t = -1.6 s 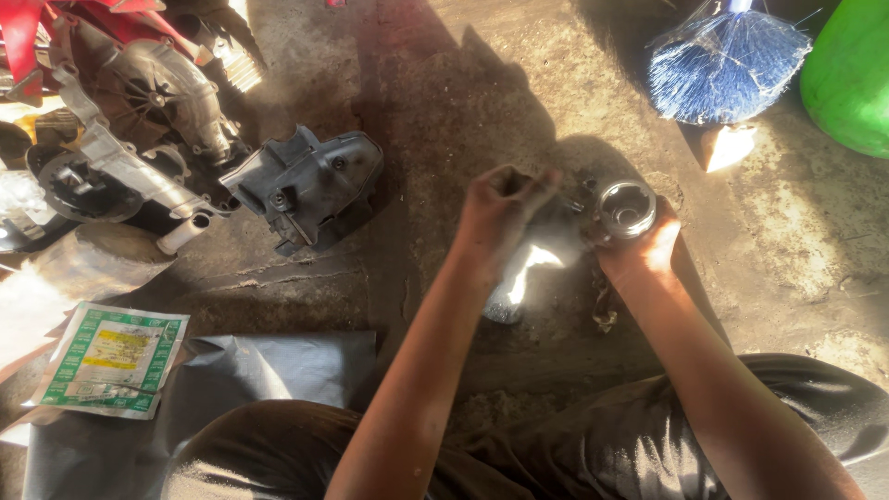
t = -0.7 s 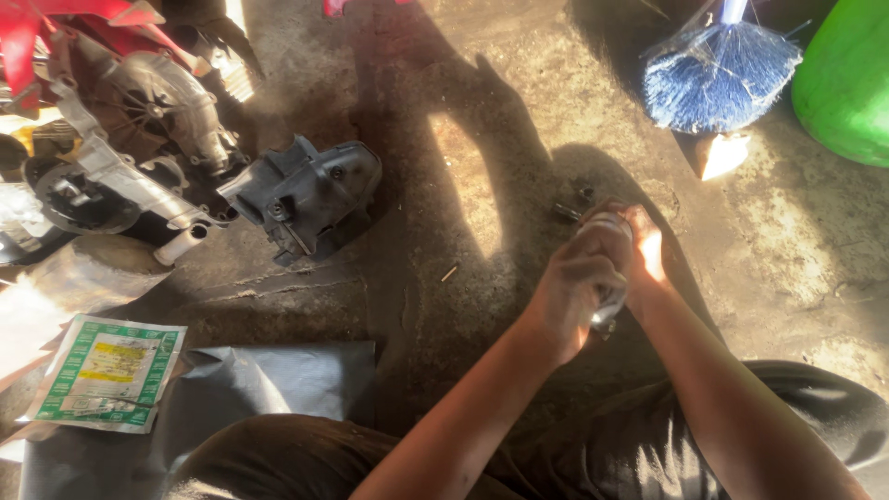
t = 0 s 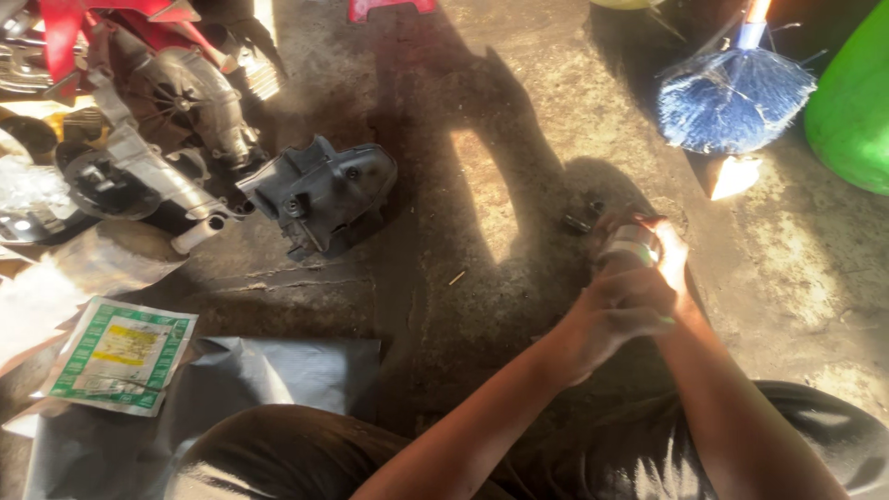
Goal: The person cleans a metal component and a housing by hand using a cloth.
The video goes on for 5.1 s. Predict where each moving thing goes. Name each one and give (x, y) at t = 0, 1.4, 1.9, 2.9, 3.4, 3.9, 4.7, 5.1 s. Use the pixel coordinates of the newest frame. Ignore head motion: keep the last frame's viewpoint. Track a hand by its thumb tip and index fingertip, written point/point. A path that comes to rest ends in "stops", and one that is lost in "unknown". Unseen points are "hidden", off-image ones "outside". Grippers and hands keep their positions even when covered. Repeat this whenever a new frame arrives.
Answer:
cylindrical metal housing: (628, 246) (639, 234) (660, 237) (616, 248) (626, 252) (622, 248) (603, 262) (624, 253)
dirty grey cloth: (632, 289) (592, 276) (592, 270) (623, 297) (619, 292) (624, 305) (615, 337) (590, 299)
left hand: (663, 327)/(665, 314) (566, 230)/(592, 225) (584, 237)/(593, 255) (619, 323)/(621, 293) (609, 324)/(635, 293) (612, 327)/(611, 304) (608, 336)/(602, 321) (627, 256)/(626, 269)
right hand: (633, 224)/(617, 222) (670, 202)/(644, 211) (675, 194)/(651, 211) (625, 222)/(605, 220) (628, 216)/(605, 223) (633, 217)/(607, 221) (594, 236)/(582, 237) (624, 217)/(605, 222)

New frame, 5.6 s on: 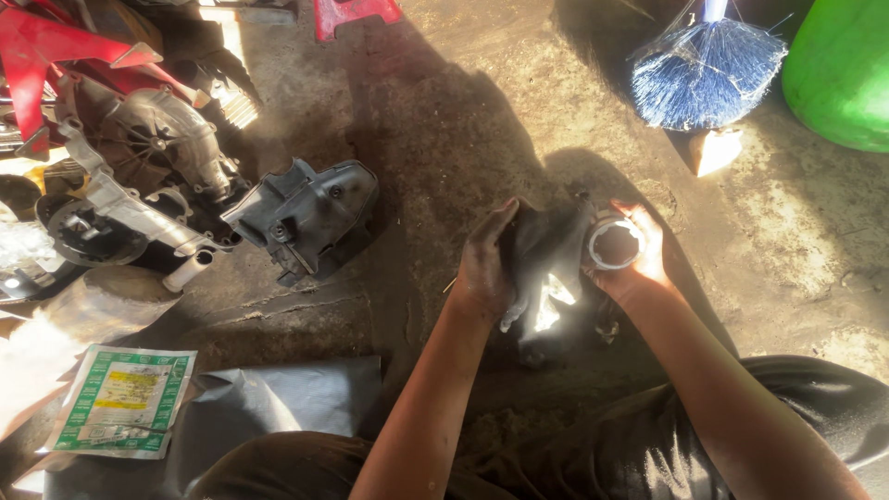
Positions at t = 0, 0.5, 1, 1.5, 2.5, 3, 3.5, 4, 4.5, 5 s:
cylindrical metal housing: (613, 243) (611, 238) (569, 254) (569, 260) (603, 231) (626, 232) (588, 234) (574, 250) (573, 252) (566, 258)
dirty grey cloth: (545, 267) (562, 262) (562, 294) (569, 302) (560, 280) (580, 276) (574, 286) (571, 298) stops
left hand: (512, 197)/(531, 210) (568, 256)/(554, 247) (560, 268)/(540, 234) (536, 242)/(551, 242) (557, 265)/(540, 231) (575, 261)/(560, 207) (585, 257)/(546, 212) (559, 260)/(539, 231) (554, 267)/(533, 234) (522, 239)/(538, 243)
right hand: (628, 199)/(607, 205) (633, 197)/(598, 201) (573, 220)/(572, 214) (570, 227)/(559, 223) (629, 201)/(602, 200) (648, 195)/(616, 194) (620, 207)/(582, 205) (575, 213)/(568, 214) (573, 218)/(566, 216) (564, 226)/(554, 222)

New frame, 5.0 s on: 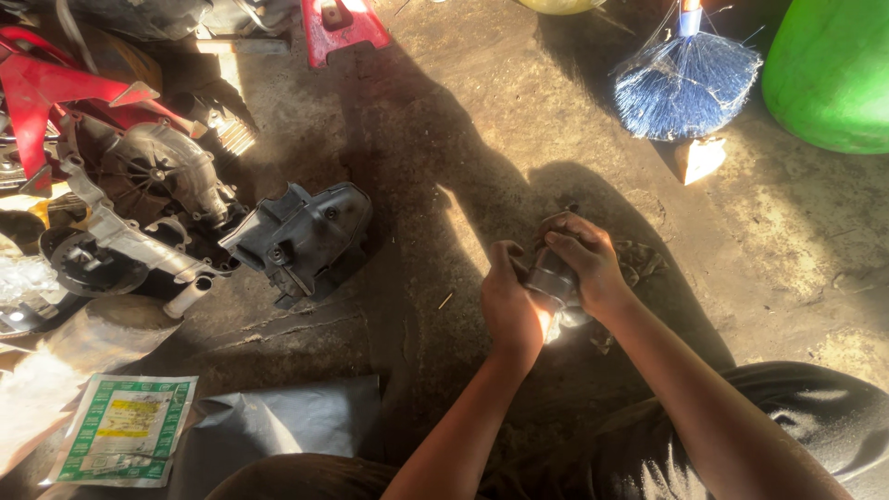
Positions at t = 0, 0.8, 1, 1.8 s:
cylindrical metal housing: (556, 272) (601, 240) (611, 238) (612, 236)
dirty grey cloth: (560, 317) (569, 286) (576, 278) (510, 270)
left hand: (512, 255)/(528, 257) (546, 250)/(522, 236) (568, 264)/(552, 236) (479, 222)/(493, 247)
right hand: (552, 240)/(542, 237) (628, 213)/(605, 212) (644, 212)/(611, 210) (641, 208)/(624, 206)

